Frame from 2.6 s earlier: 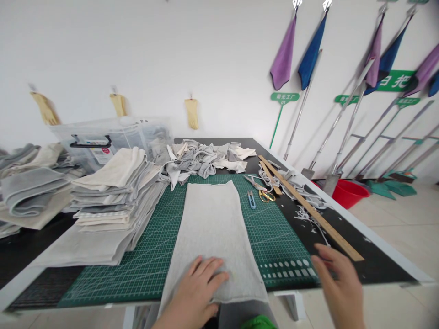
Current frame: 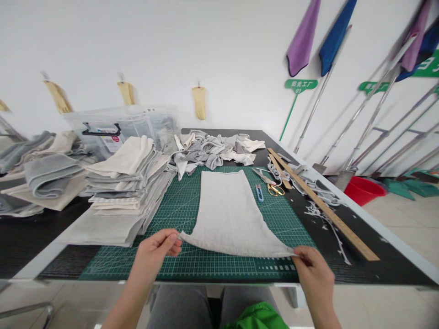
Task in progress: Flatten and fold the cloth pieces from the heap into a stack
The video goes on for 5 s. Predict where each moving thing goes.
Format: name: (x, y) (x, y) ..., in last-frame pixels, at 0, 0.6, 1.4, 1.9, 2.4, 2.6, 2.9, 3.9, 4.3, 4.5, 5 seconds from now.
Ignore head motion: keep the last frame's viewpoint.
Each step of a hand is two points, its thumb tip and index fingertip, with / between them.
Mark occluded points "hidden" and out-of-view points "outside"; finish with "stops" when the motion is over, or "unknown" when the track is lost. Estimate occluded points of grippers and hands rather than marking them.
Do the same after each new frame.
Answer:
light grey cloth piece: (228, 217) (229, 220) (230, 220) (234, 219) (231, 222) (230, 222) (229, 223) (219, 204) (218, 211) stops
left hand: (176, 235)/(178, 234) (172, 237)/(173, 238) (202, 258)/(207, 253) (216, 278)/(226, 265) (216, 276)/(213, 277) (206, 273)/(206, 275) (182, 266)/(186, 266) (178, 173)/(184, 169) (185, 209)/(184, 209) (191, 222)/(182, 230) (185, 223)/(181, 229)
right hand: (296, 256)/(295, 254) (294, 255)/(291, 252) (299, 260)/(295, 258) (300, 251)/(297, 249) (297, 243)/(298, 243) (300, 251)/(301, 252) (297, 271)/(296, 274) (263, 179)/(262, 175) (263, 213)/(260, 211) (255, 219)/(256, 215) (260, 223)/(262, 228)

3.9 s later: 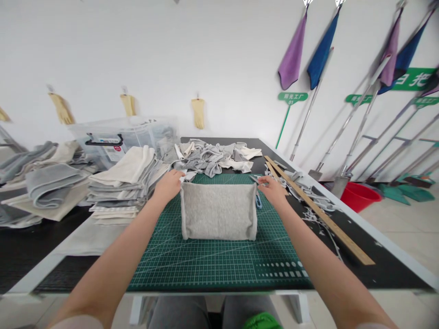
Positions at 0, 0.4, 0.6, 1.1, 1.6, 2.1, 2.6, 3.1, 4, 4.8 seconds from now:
light grey cloth piece: (218, 211) (217, 219) (217, 218) (220, 217) (215, 220) (215, 219) (220, 220) (220, 220) (220, 220) (206, 218)
left hand: (179, 181)/(185, 178) (185, 217)/(185, 217) (192, 230)/(182, 238) (186, 232)/(181, 237) (182, 216)/(181, 208) (245, 211)/(246, 210) (242, 198)/(243, 200) (257, 199)/(258, 201) (194, 203)/(194, 202) (190, 212)/(192, 208)
right hand: (260, 187)/(259, 182) (261, 220)/(258, 217) (253, 225)/(254, 222) (258, 230)/(261, 234) (256, 219)/(253, 213) (252, 225)/(249, 220) (252, 222)/(249, 218) (263, 211)/(266, 198) (321, 210)/(327, 201) (236, 224)/(226, 216)

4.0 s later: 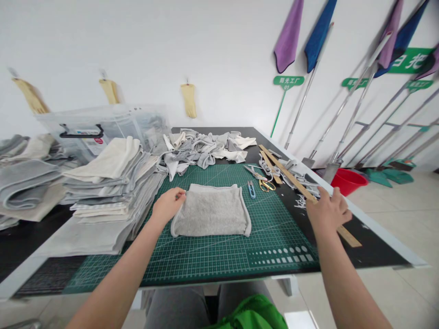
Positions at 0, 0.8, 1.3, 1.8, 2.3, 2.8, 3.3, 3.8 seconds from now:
light grey cloth piece: (212, 212) (197, 211) (194, 213) (203, 225) (209, 228) (213, 221) (211, 220) (212, 206)
left hand: (185, 196)/(185, 195) (181, 205)/(183, 200) (187, 226)/(183, 219) (182, 243)/(178, 234) (178, 232)/(177, 222) (193, 222)/(193, 207) (194, 221)/(195, 209) (215, 233)/(220, 213)
right hand: (314, 197)/(321, 188) (229, 214)/(219, 207) (200, 269)/(199, 228) (233, 247)/(223, 241) (239, 234)/(238, 224) (227, 219)/(228, 201) (228, 212)/(229, 201) (222, 218)/(225, 211)

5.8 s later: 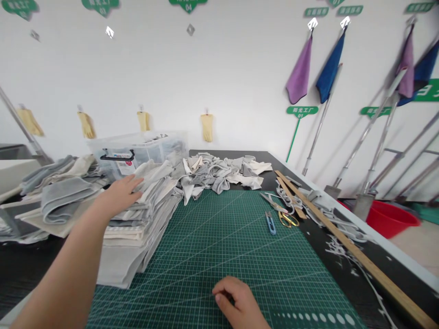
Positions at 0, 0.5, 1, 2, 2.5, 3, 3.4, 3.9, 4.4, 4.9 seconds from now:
long wooden ruler: (340, 235) (340, 235) (333, 227) (316, 221) (307, 211) (298, 208) (292, 207) (293, 205) (293, 204) (288, 203)
cream cloth piece: (259, 167) (259, 167) (259, 167) (259, 167) (259, 167) (259, 167) (259, 167) (259, 165) (257, 162) (249, 159)
left hand: (142, 191)/(144, 180) (210, 235)/(217, 233) (217, 249)/(223, 251) (214, 247)/(221, 249) stops
right hand: (219, 295)/(214, 298) (380, 286)/(398, 282) (378, 276)/(377, 260) (366, 269)/(356, 250) (349, 255)/(344, 240) (330, 245)/(325, 231) (325, 248)/(317, 230) stops

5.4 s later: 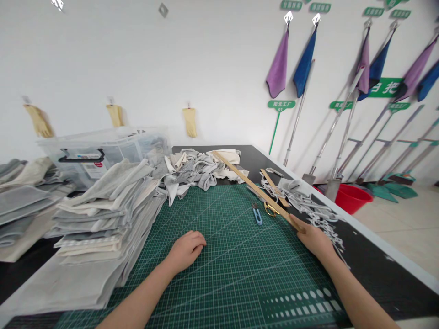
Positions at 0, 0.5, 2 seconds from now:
long wooden ruler: (259, 191) (267, 186) (260, 190)

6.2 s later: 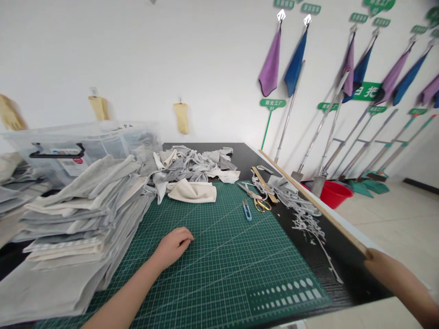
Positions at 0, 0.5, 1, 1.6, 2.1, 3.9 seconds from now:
long wooden ruler: hidden hidden (305, 205) (291, 201) (292, 202) (308, 220)
left hand: (188, 239)/(194, 242) (187, 240)/(193, 243) (187, 240)/(193, 242) (188, 240)/(193, 243) (188, 240)/(193, 243) (195, 208)/(200, 198)

